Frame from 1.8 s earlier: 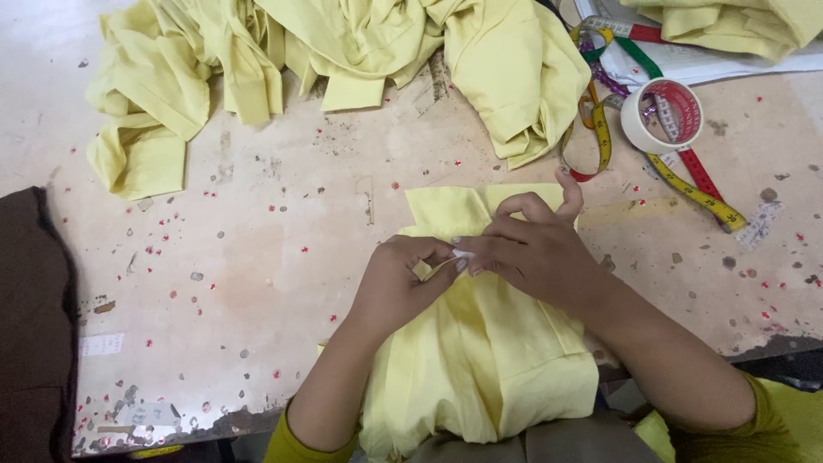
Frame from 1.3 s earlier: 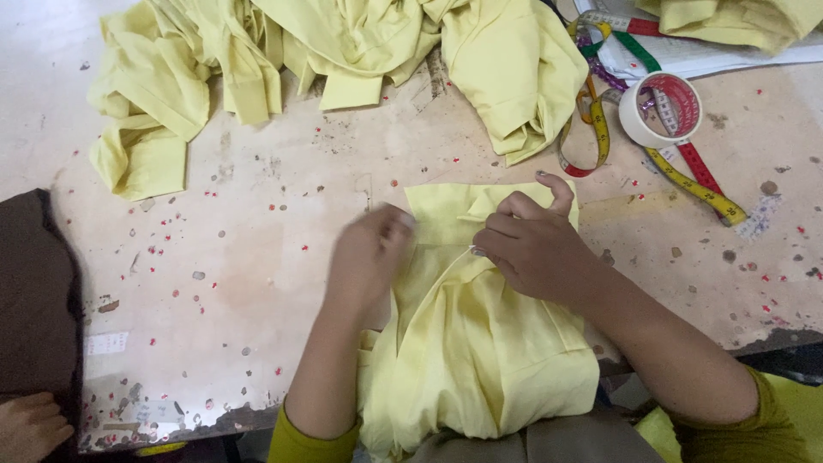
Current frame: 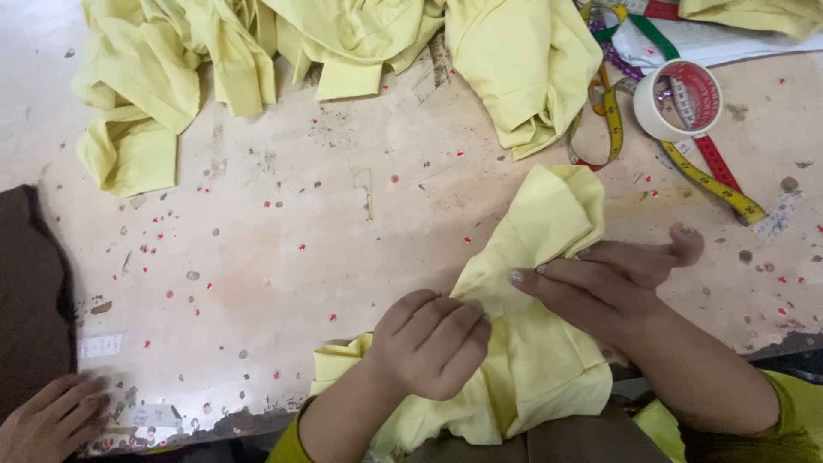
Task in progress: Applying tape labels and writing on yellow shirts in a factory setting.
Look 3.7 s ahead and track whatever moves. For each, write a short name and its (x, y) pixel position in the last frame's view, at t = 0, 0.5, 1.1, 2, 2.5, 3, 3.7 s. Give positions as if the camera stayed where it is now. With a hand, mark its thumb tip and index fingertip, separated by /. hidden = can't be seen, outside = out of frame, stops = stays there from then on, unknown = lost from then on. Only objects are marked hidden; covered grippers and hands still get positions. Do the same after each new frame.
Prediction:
yellow shirt: (502, 328) (497, 340) (560, 326) (453, 267) (470, 265) (498, 282) (511, 240)
left hand: (482, 317)/(475, 333) (472, 280)/(475, 266) (498, 388)/(491, 382) (213, 263)/(214, 229) (632, 343)/(599, 321) (588, 458)/(570, 401) (250, 182)/(234, 190)
right hand: (551, 254)/(519, 272) (504, 265)/(498, 259) (689, 120)/(671, 138) (736, 120)/(735, 133) (743, 108)/(755, 115) (789, 90)/(769, 111) (790, 112)/(787, 115)

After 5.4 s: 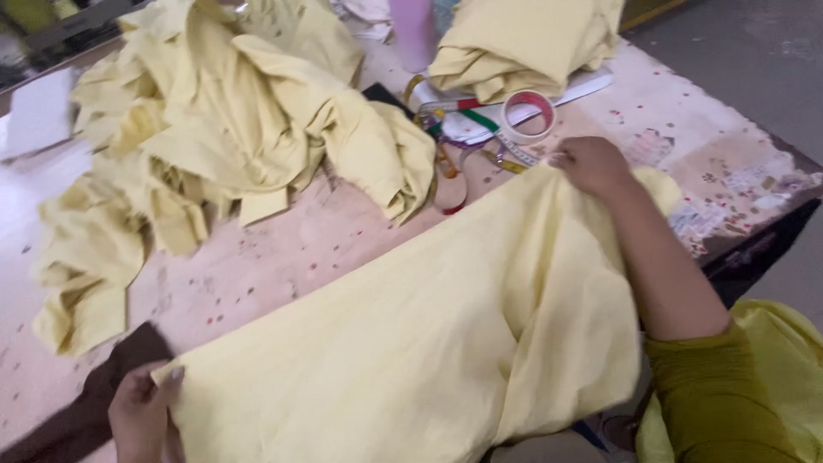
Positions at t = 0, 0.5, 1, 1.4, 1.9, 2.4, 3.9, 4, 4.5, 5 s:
yellow shirt: (431, 334) (455, 317) (431, 328) (427, 336) (429, 336) (431, 334) (428, 337) (428, 338) (426, 340) (425, 327)

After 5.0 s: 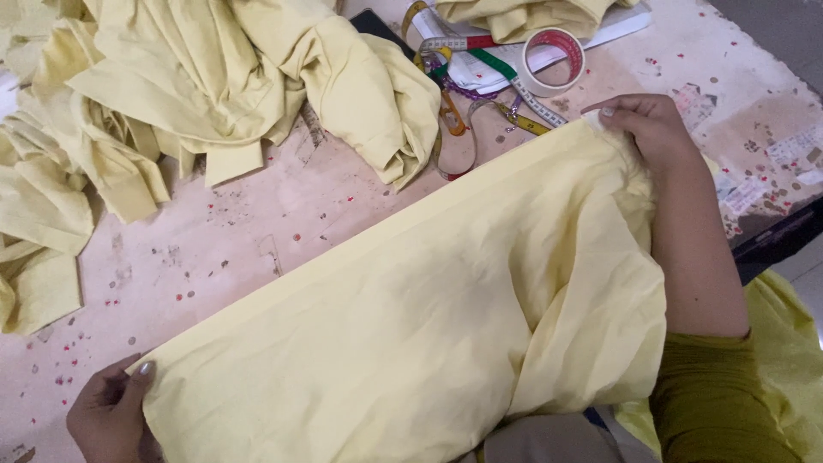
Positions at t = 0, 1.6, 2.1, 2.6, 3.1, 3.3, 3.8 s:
yellow shirt: (431, 315) (459, 337) (466, 350) (409, 380) (439, 319) (455, 298) (444, 289)
left hand: (147, 368)/(138, 357) (139, 415)/(130, 419) (81, 462)/outside (200, 360)/(184, 343) (291, 302)/(272, 256) (308, 296)/(299, 292) (338, 331)/(306, 296)

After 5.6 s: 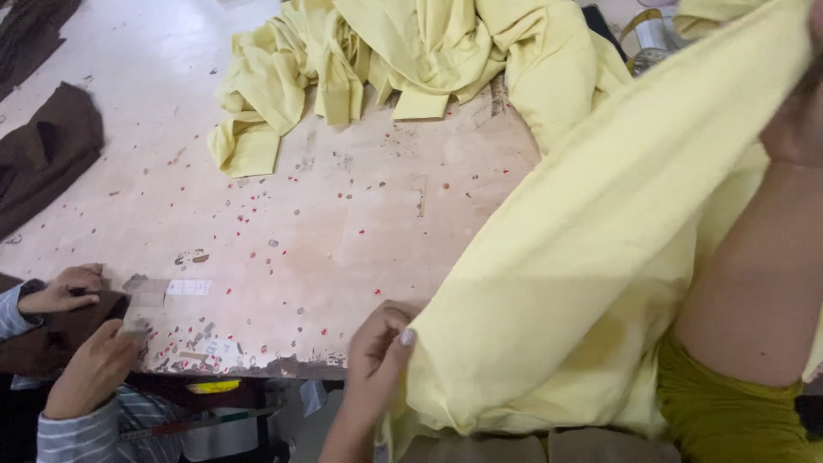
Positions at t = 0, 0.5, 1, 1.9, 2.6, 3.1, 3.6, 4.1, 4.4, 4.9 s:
yellow shirt: (592, 264) (577, 264) (568, 280) (659, 258) (641, 275) (585, 263) stops
roll of white tape with red core: (803, 101) (803, 101) (803, 101) (803, 101) (803, 101) (712, 150) (616, 201) (514, 255) (523, 234) (487, 229)
left hand: (413, 333)/(419, 342) (416, 355)/(397, 345) (396, 293)/(390, 293) (394, 284)/(392, 291) (392, 310)/(388, 311) (404, 264)/(414, 252) (414, 199)/(421, 175) (511, 254)/(514, 254) (510, 261)/(513, 256) (505, 256)/(494, 265)

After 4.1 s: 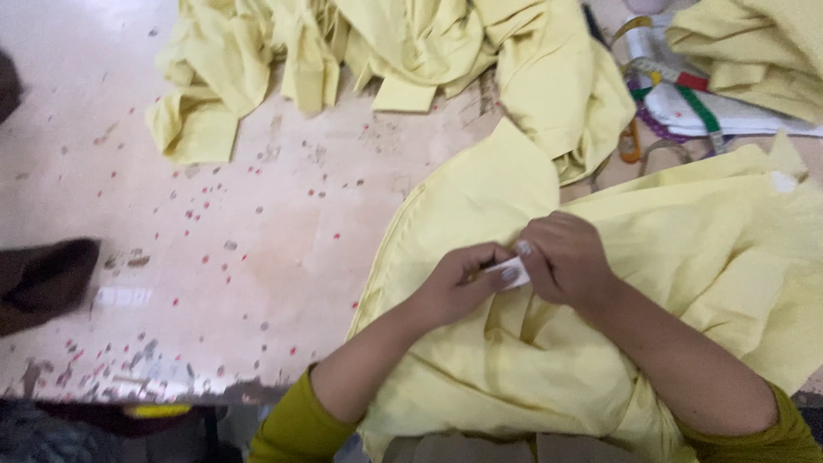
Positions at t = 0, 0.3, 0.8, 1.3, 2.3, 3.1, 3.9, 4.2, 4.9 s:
roll of white tape with red core: (511, 271) (528, 248) (483, 240) (459, 225) (660, 97) (662, 117) stops
piece of white tape: hidden hidden hidden (500, 239) (387, 207) hidden (414, 280) stops
left hand: (512, 273)/(514, 272) (512, 282)/(515, 275) (505, 274)/(489, 282) (482, 259)/(476, 265) (398, 212)/(414, 189) (430, 321)/(424, 283) (417, 337)/(421, 300) (375, 263)/(381, 258) (406, 239)/(410, 227)
right hand: (524, 244)/(520, 254) (562, 209)/(540, 215) (527, 221)/(529, 232) (511, 227)/(523, 199) (663, 135)/(687, 74) (412, 271)/(420, 267) (486, 181)/(490, 174) (693, 149)/(694, 156) (780, 158)/(773, 163)

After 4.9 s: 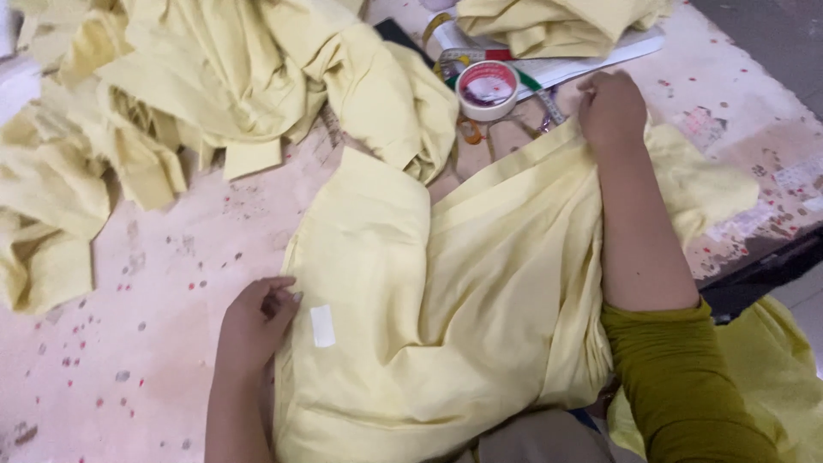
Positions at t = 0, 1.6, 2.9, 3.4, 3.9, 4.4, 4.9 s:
purple pen with curved ornament: (547, 109) hidden (337, 274) stops
left hand: (291, 299)/(294, 284) (280, 337)/(284, 322) (312, 351)/(305, 314) stops
right hand: (587, 98)/(584, 103) (546, 142)/(545, 125) (300, 326)/(312, 315) (300, 322)/(312, 314) stops

